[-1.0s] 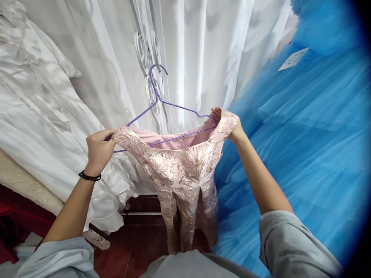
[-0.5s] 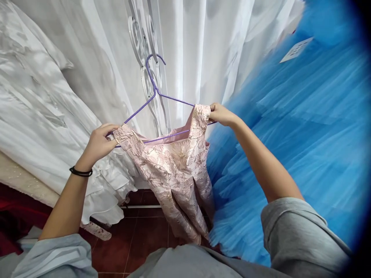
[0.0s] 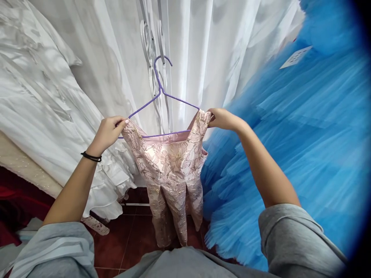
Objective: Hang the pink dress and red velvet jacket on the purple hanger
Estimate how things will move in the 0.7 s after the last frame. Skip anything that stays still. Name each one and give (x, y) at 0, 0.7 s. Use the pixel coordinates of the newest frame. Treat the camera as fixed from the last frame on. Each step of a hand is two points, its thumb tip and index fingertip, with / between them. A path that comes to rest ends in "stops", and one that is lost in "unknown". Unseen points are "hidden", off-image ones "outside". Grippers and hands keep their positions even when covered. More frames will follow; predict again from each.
right hand: (205, 125)/(204, 122) (197, 111)/(195, 110)

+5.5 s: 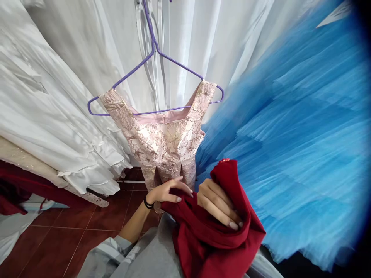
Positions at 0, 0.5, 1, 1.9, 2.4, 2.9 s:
red velvet jacket: (214, 232) (216, 203) (172, 190) (50, 155) (108, 104) (140, 132)
left hand: (183, 203)/(193, 193) (162, 185)/(163, 187) unknown

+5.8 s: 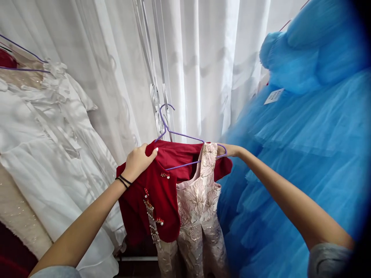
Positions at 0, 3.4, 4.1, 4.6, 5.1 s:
red velvet jacket: (159, 185) (179, 181) (175, 183) (175, 180) (174, 184)
purple hanger: (168, 135) (166, 129) stops
left hand: (156, 148)/(149, 153) (181, 153)/(187, 152) (154, 143)/(153, 143) (154, 150)/(150, 152) (158, 163)/(158, 166)
right hand: (208, 157)/(207, 153) (193, 269)/(191, 267) (175, 134)/(183, 141) (187, 136)/(189, 138) (178, 166)/(181, 149)

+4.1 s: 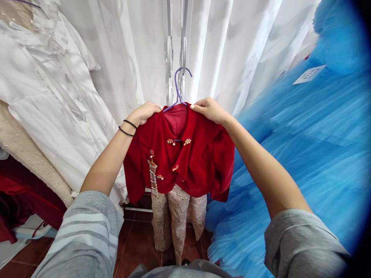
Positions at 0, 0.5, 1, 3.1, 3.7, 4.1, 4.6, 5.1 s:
left hand: (163, 113)/(162, 114) (162, 122)/(158, 123) (166, 134)/(165, 138) (120, 150)/(119, 146) (178, 127)/(177, 133) (181, 124)/(183, 121) (163, 145)/(164, 143) (164, 140)/(165, 141)
right hand: (188, 106)/(195, 114) (198, 111)/(200, 114) (185, 140)/(190, 124) (243, 158)/(244, 157) (209, 176)/(204, 173) (157, 161)/(154, 155) (212, 187)/(210, 188) (208, 184)/(209, 187)

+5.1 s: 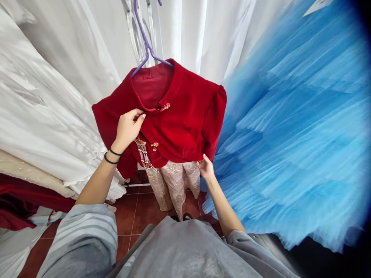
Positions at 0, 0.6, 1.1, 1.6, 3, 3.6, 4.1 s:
left hand: (143, 116)/(146, 117) (143, 117)/(145, 119) (142, 118)/(143, 120) (140, 117)/(142, 120) (140, 124)/(143, 123) (142, 120)/(145, 120) (135, 113)/(134, 115)
right hand: (200, 155)/(200, 158) (158, 167)/(163, 169) (150, 173)/(152, 174) unknown

